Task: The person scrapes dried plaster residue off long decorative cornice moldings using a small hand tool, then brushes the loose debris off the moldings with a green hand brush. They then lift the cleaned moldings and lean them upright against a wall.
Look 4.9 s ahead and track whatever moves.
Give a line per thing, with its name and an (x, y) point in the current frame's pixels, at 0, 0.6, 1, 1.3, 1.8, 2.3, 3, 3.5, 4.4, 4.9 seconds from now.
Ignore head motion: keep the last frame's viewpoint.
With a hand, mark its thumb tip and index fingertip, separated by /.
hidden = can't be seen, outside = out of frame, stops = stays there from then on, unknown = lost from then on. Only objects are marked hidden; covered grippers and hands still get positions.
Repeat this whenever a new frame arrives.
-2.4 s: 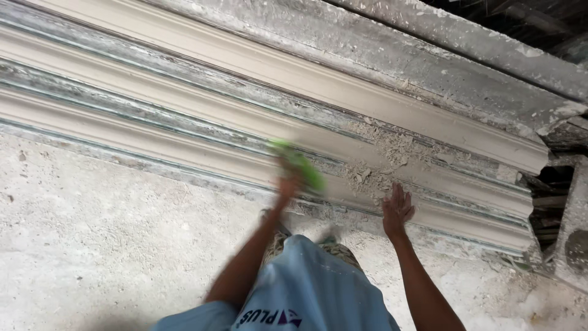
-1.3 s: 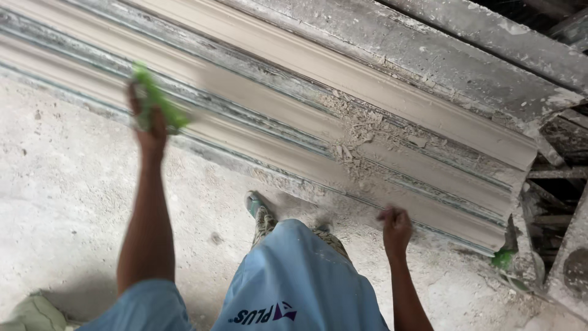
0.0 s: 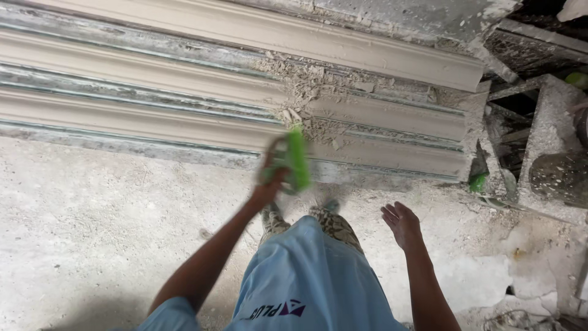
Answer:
green hand brush: (292, 161) (405, 203) (393, 189) (396, 176) (439, 199) (366, 186) (293, 142) (232, 105) (332, 137) (179, 104)
left hand: (287, 169)/(277, 138) (394, 202)/(396, 182) (385, 191)/(373, 167) (384, 187)/(378, 169) (441, 207)/(442, 177) (360, 192)/(345, 168) (283, 137)/(256, 122) (244, 110)/(219, 86) (322, 131)/(305, 106) (179, 82)/(139, 68)
right hand: (398, 199)/(392, 196) (427, 180)/(406, 178) (451, 179)/(427, 176) (455, 173)/(440, 169) (462, 164)/(437, 161) (444, 160)/(429, 163) (446, 159)/(457, 148) (439, 155)/(445, 144) (417, 141)/(429, 125) (420, 143)/(429, 129)

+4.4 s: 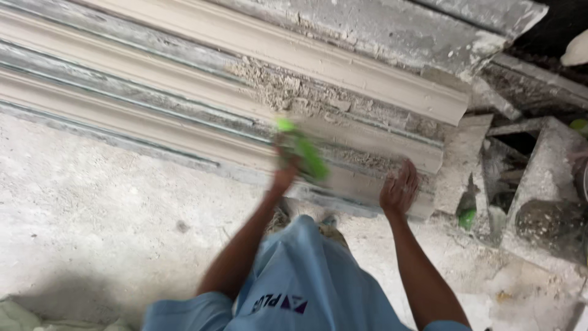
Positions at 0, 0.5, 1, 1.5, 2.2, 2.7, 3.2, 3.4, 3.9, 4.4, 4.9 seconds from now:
green hand brush: (301, 152) (146, 97) (325, 141) (409, 189) (422, 202) (413, 208) (329, 187) (428, 231) (407, 202) (322, 201) (407, 208)
left hand: (292, 144)/(277, 117) (147, 76)/(109, 57) (315, 145)/(307, 113) (404, 177)/(391, 151) (418, 191)/(414, 165) (396, 196)/(381, 173) (335, 184)/(322, 161) (420, 223)/(424, 204) (399, 188)/(396, 172) (333, 210)/(309, 191) (393, 208)/(388, 179)
right hand: (391, 168)/(406, 153) (393, 170)/(405, 157) (426, 173)/(438, 161) (447, 167)/(427, 160) (452, 176)/(429, 166) (445, 188)/(418, 187) (437, 199)/(417, 202) (438, 203)/(412, 200) (452, 200)/(423, 194) (432, 210)/(413, 212) (461, 198)/(451, 195)

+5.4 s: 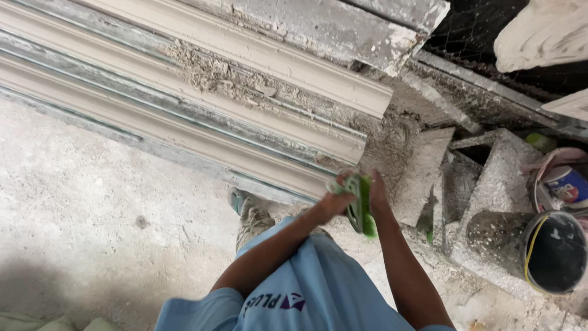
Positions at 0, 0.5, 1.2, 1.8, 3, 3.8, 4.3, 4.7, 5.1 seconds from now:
green hand brush: (359, 203) (181, 92) (161, 25) (215, 66) (297, 86) (224, 4) (355, 82) (288, 42) (334, 45)
left hand: (344, 183)/(340, 156) (172, 92)/(152, 65) (135, 19)/outside (201, 74)/(188, 42) (285, 86)/(286, 61) outside (348, 66)/(342, 45) (290, 22)/(280, 15) (338, 34)/(320, 6)
right hand: (371, 161)/(364, 157) (381, 154)/(378, 154) (323, 114)/(338, 103) (346, 117)/(359, 105) (355, 126)/(368, 117) (355, 136)/(355, 137) (349, 133)/(348, 131) (336, 126)/(337, 123) (391, 141)/(392, 140)

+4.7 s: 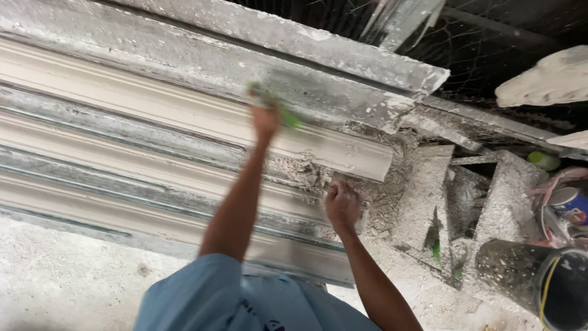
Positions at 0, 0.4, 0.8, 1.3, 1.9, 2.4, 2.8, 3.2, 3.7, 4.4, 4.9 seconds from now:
green hand brush: (274, 107) (324, 115) (370, 164) (226, 145) (211, 123) (318, 156) (322, 207) (250, 163) (376, 211) (304, 221) (216, 209)
left hand: (274, 89)/(261, 77) (327, 106)/(304, 76) (367, 145)/(357, 113) (230, 133)/(218, 108) (210, 122)/(184, 99) (313, 159)/(305, 128) (306, 193)/(291, 169) (225, 163)/(225, 135) (368, 220)/(366, 190) (300, 232)/(279, 210) (224, 218)/(203, 202)
right hand: (334, 183)/(334, 178) (392, 192)/(392, 187) (408, 162)/(400, 157) (402, 194)/(388, 193) (434, 213)/(431, 209) (400, 175)/(400, 168) (392, 208)/(379, 199) (412, 213)/(417, 208) (391, 211)/(378, 199) (382, 235)/(358, 224) (393, 228)/(384, 232)

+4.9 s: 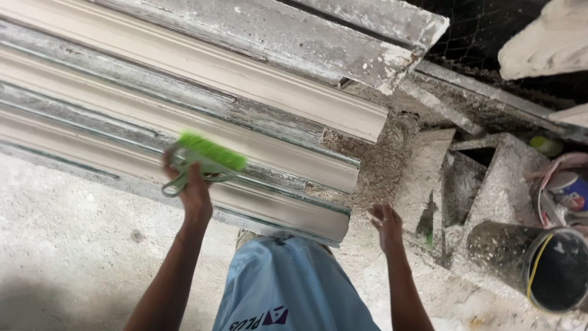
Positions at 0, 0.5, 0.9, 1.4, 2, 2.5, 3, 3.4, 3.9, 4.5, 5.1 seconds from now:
green hand brush: (206, 159) (298, 196) (143, 230) (14, 256) outside outside outside outside hidden hidden hidden
left hand: (214, 168)/(193, 151) (292, 204)/(293, 180) (127, 245)/(133, 228) outside outside outside outside outside outside outside outside
right hand: (386, 199)/(377, 205) (367, 162)/(362, 165) (154, 189)/(135, 195) (20, 204)/(17, 214) outside outside outside outside unknown

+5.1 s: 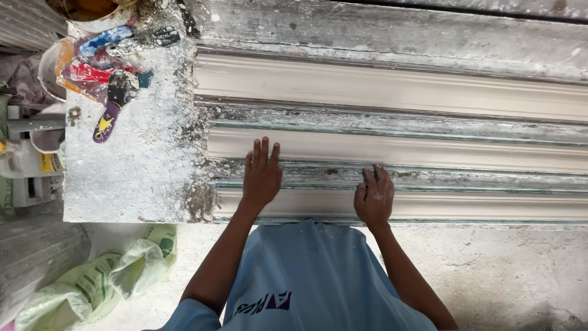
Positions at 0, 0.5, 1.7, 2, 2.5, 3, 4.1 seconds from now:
long plaster cornice molding: (432, 206) (432, 206) (456, 221) (469, 219) (493, 210) (529, 208) (501, 203)
left hand: (281, 166)/(277, 143) (204, 191)/(185, 181) (217, 195)/(204, 175) (299, 207)/(300, 183) (376, 204)/(392, 191) (365, 203)/(378, 192) (358, 187)/(360, 179)
right hand: (363, 184)/(366, 170) (359, 188)/(359, 177) (401, 194)/(400, 206) (410, 193)/(407, 210) (419, 203)/(400, 204) outside (575, 182)/outside

